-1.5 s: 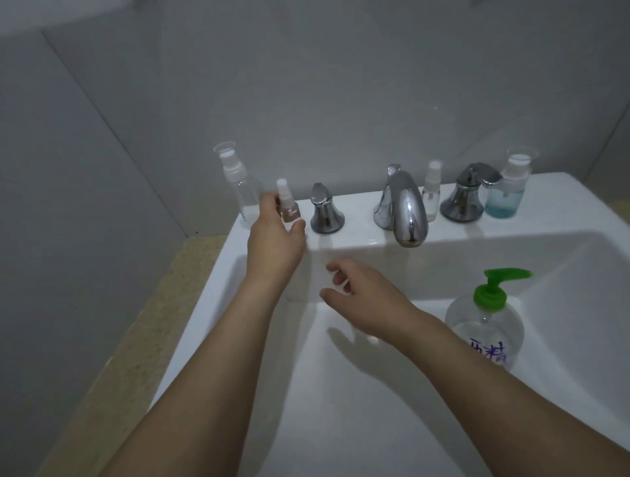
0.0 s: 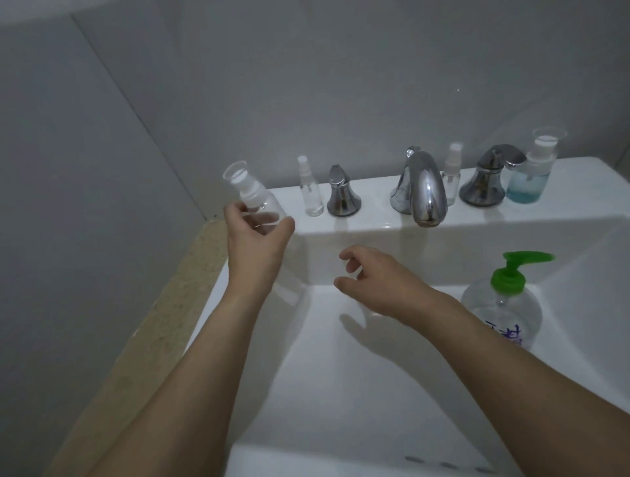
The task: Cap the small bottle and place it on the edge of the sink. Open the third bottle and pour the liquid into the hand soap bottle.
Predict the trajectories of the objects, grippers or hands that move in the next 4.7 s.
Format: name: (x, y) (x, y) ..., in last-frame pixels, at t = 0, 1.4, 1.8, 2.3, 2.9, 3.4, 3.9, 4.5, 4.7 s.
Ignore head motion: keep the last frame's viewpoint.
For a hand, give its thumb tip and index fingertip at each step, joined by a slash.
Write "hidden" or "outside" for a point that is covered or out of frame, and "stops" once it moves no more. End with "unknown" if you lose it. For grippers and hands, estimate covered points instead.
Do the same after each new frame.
small clear plastic bottle: (266, 209) (349, 272) (350, 276) (355, 271) (358, 280) (352, 271) (353, 262) (360, 260) (350, 262)
white pump cap with clear cover: (242, 180) (324, 257) (326, 262) (330, 257) (329, 277) (324, 265) (327, 256) (288, 215) (280, 208)
left hand: (288, 219)/(261, 204) (334, 264)/(333, 258) (338, 259)/(330, 265) (341, 248)/(340, 246) (347, 259)/(326, 291) (337, 247)/(325, 269) (337, 238)/(327, 262) (287, 190)/(292, 221) (299, 197)/(291, 208)
right hand: (336, 275)/(338, 251) (356, 296)/(360, 286) (358, 296)/(362, 286) (362, 289)/(366, 278) (371, 293)/(369, 281) (364, 283)/(365, 273) (367, 276)/(365, 265) (368, 273)/(373, 266) (355, 276)/(362, 267)

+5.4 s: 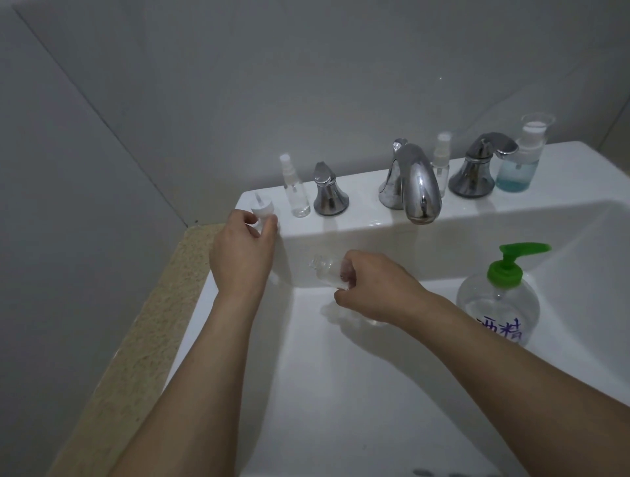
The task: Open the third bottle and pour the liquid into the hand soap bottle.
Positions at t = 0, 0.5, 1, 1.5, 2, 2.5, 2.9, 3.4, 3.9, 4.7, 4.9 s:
small clear plastic bottle: (333, 271) (331, 273) (363, 275) (528, 328) (590, 279) (567, 268) (565, 266) (547, 264) (553, 259) (543, 263) (543, 252)
hand soap bottle with green pump: (499, 302) (499, 302) (499, 302) (499, 302) (499, 302) (499, 302) (499, 302) (498, 314) (511, 315) (497, 314) (499, 314)
left hand: (268, 215)/(254, 217) (271, 217)/(259, 218) (291, 259)/(275, 251) (405, 319)/(395, 326) (490, 252)/(482, 279) (501, 229)/(487, 274) (489, 220)/(483, 275) (475, 240)/(479, 263) (501, 238)/(503, 268) (503, 235)/(484, 254) (509, 218)/(485, 245)
right hand: (338, 291)/(343, 278) (337, 295)/(342, 281) (364, 302)/(372, 290) (514, 371)/(529, 355) (578, 325)/(592, 301) (578, 295)/(586, 281) (603, 287)/(587, 261) (578, 278)/(568, 255) (577, 281)/(577, 264) (565, 285)/(566, 269) (568, 277)/(563, 258)

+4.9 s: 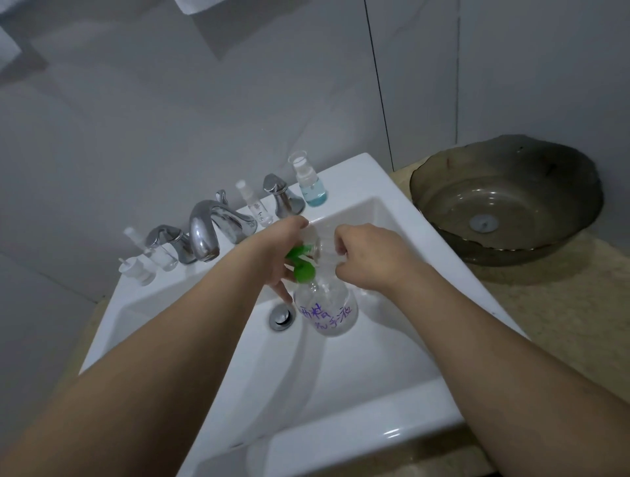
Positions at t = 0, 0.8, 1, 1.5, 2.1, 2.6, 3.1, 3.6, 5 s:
left hand: (307, 228)/(310, 250) (313, 241)/(319, 255) (307, 229)/(315, 248) (312, 239)/(319, 256) (309, 221)/(311, 243) (313, 243)/(318, 254) (316, 226)/(317, 250) (317, 240)/(324, 254) (315, 234)/(319, 247)

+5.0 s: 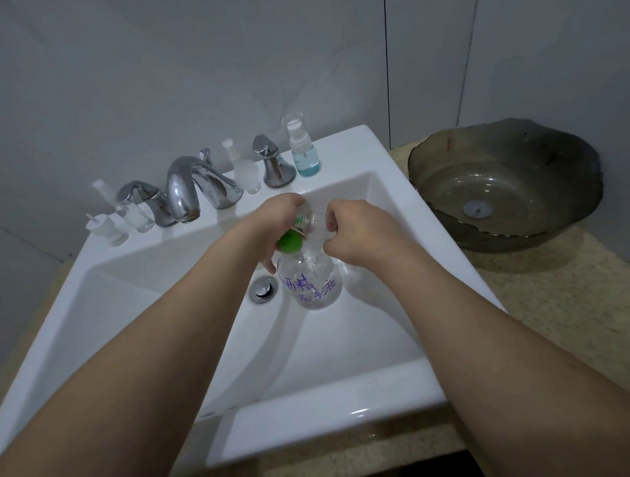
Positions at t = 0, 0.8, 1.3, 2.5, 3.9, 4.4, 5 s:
left hand: (305, 206)/(308, 219) (303, 209)/(304, 222) (300, 191)/(303, 211) (301, 201)/(306, 215) (313, 188)/(317, 209) (312, 181)/(317, 203) (322, 197)/(320, 218)
right hand: (335, 240)/(331, 228) (334, 242)/(330, 228) (330, 236)/(324, 220) (333, 239)/(326, 225) (335, 240)/(327, 227) (326, 238)/(320, 222) (332, 242)/(324, 227)

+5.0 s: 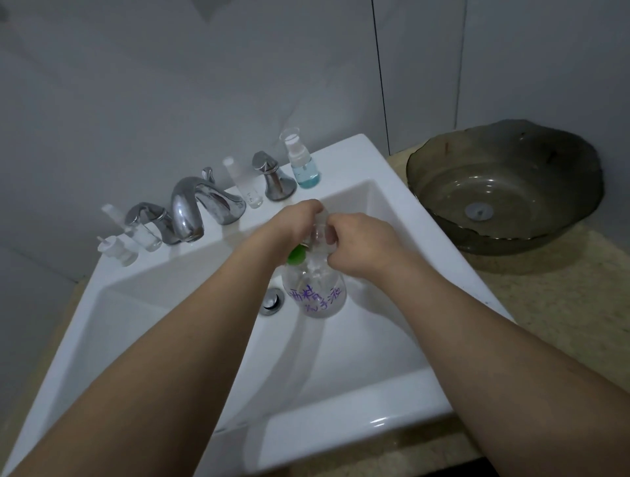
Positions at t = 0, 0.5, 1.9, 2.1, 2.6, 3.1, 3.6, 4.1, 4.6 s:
left hand: (323, 207)/(321, 229) (320, 206)/(321, 221) (289, 221)/(292, 239) (292, 221)/(296, 240) (279, 208)/(285, 238) (286, 239)/(299, 256) (287, 222)/(292, 245) (284, 236)/(299, 249) (297, 223)/(303, 233)

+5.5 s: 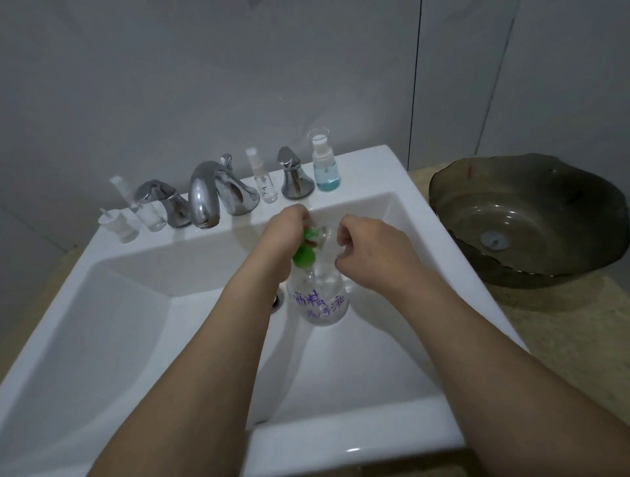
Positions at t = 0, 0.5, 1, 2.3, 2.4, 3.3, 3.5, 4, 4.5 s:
left hand: (308, 217)/(316, 225) (306, 220)/(314, 224) (305, 223)/(318, 226) (309, 223)/(316, 232) (307, 232)/(317, 239) (304, 232)/(315, 236) (307, 228)/(316, 235) (305, 218)/(312, 222) (309, 216)/(325, 219)

